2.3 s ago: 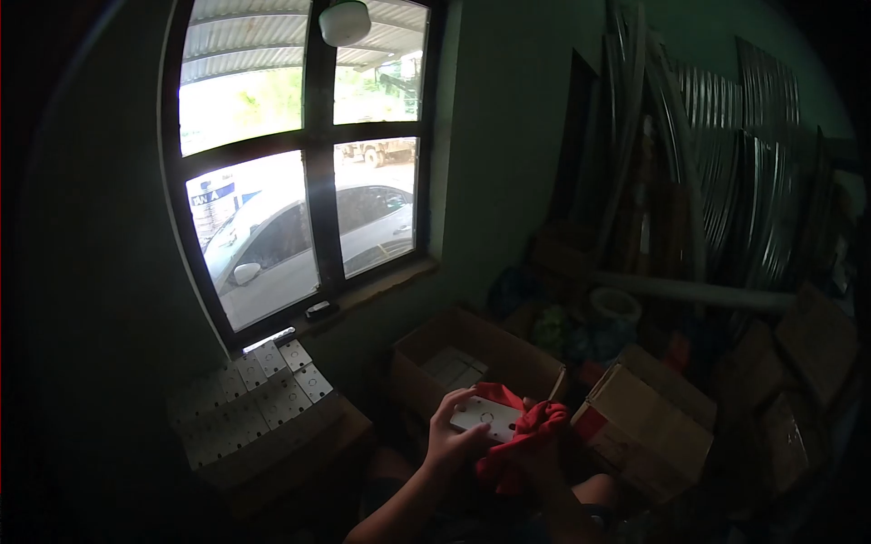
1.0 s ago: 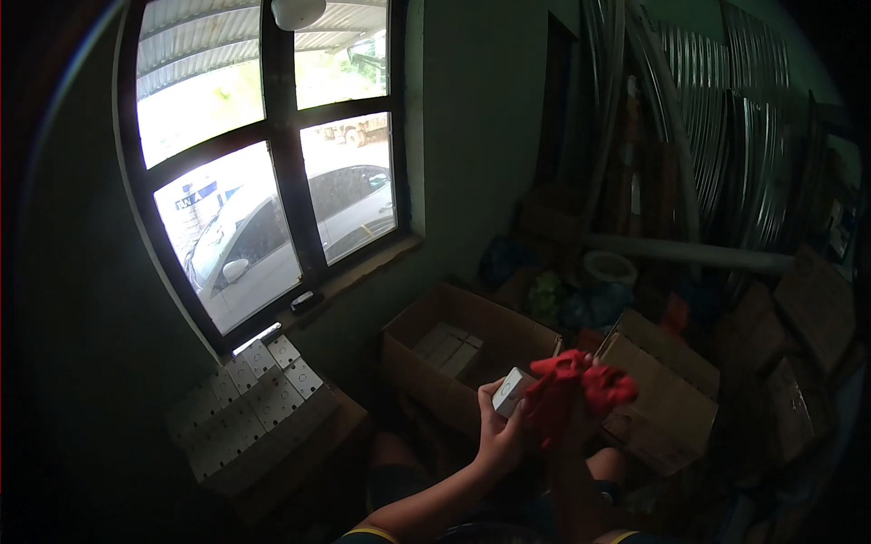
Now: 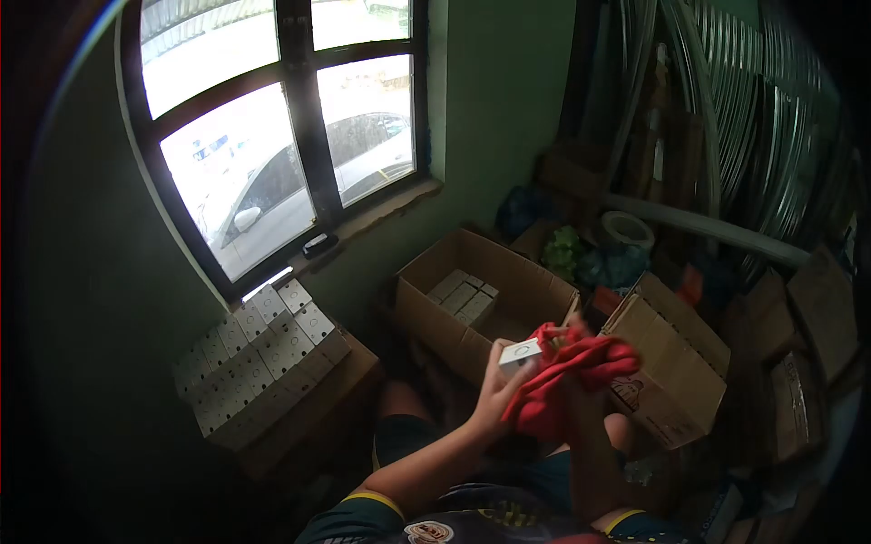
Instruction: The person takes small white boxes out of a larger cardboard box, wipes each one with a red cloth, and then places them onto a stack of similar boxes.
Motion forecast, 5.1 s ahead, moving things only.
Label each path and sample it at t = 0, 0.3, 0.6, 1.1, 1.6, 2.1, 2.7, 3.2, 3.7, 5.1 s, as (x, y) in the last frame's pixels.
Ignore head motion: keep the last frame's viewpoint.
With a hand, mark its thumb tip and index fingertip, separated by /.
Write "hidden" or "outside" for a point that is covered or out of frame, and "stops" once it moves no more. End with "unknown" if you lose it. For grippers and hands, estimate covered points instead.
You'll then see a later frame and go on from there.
small white box: (521, 358) (539, 367) (531, 354) (561, 374) (539, 371) (531, 377) (519, 371) (500, 359) (504, 365) hidden
red cloth: (569, 374) (568, 377) (534, 398) (577, 384) (568, 373) (579, 395) (544, 412) (535, 389) (518, 398) (530, 367)
left hand: (520, 356)/(521, 349) (524, 363)/(540, 361) (515, 344)/(527, 339) (539, 357)/(552, 362) (529, 374)/(535, 344) (527, 375)/(539, 357) (490, 363)/(513, 358) (492, 354)/(506, 349) (488, 358)/(507, 353) (515, 378)/(519, 382)
right hand: (557, 369)/(570, 327) (561, 368)/(595, 330) (550, 382)/(577, 348) (560, 386)/(596, 344) (552, 390)/(578, 352) (578, 384)/(594, 364) (520, 397)/(550, 376) (528, 384)/(531, 361) (510, 397)/(530, 359) (530, 355)/(541, 332)

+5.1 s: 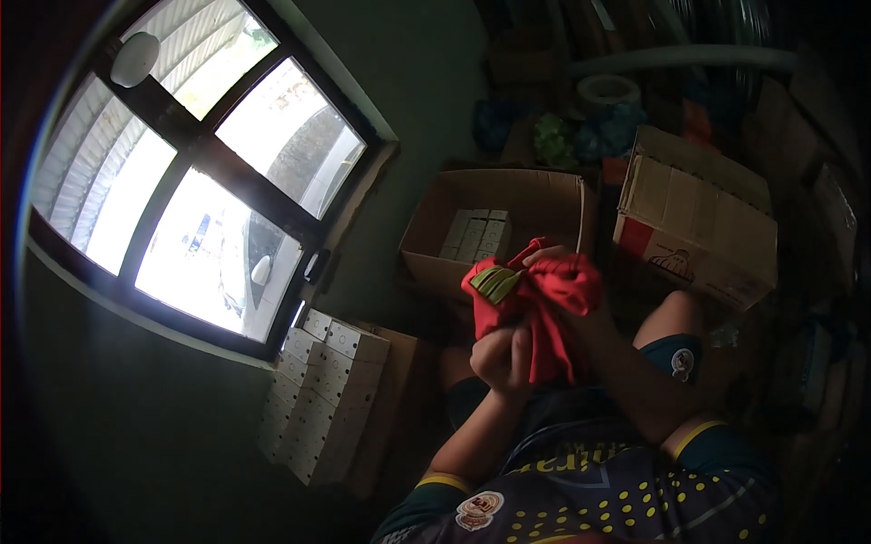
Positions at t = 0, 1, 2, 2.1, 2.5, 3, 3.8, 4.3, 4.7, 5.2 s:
small white box: hidden (552, 314) (505, 286) (503, 289) (513, 292) (321, 281) (311, 319) stops
red cloth: (536, 302) (596, 300) (590, 274) (593, 274) (619, 259) (688, 209) (678, 213) (677, 214) (668, 213) (673, 193)
left hand: (519, 326)/(530, 323) (500, 314)/(514, 282) (545, 328)/(502, 240) (548, 334)/(514, 246) (528, 337)/(516, 268) (330, 293)/(315, 261) (320, 326)/(309, 304) (322, 326)/(309, 304) (305, 290)/(293, 273) (492, 219)/(493, 205)
right hand: (530, 290)/(532, 258) (585, 288)/(564, 264) (585, 230)/(554, 230) (591, 233)/(552, 235) (618, 222)/(595, 224) (692, 175)/(713, 166) (681, 183)/(698, 174) (677, 185)/(693, 176) (654, 201)/(674, 167) (641, 175)/(653, 158)

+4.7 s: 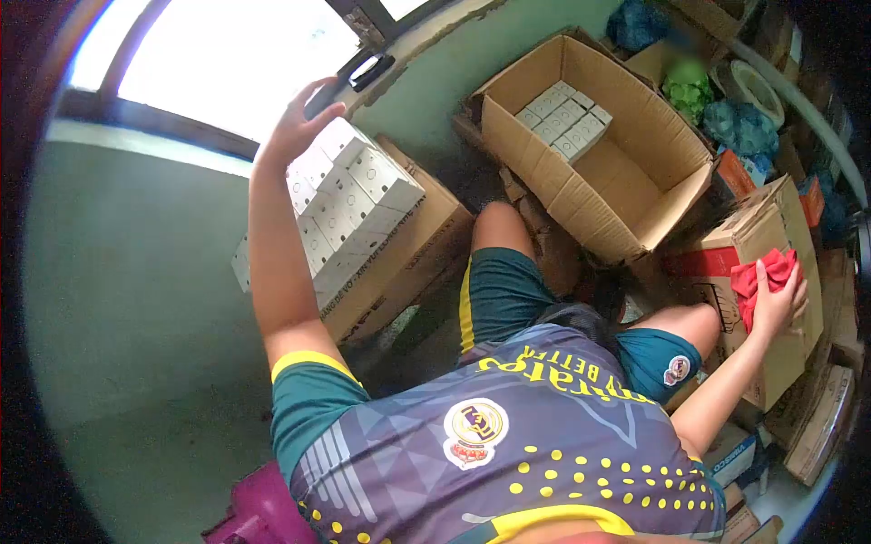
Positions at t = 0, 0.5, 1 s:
red cloth: (762, 282) (781, 278) (784, 264)
left hand: (347, 109)/(338, 79) (620, 137)/(626, 121) (615, 127)/(606, 111)
right hand: (762, 261)/(796, 256) (773, 235)/(790, 233) (777, 236)/(787, 234)

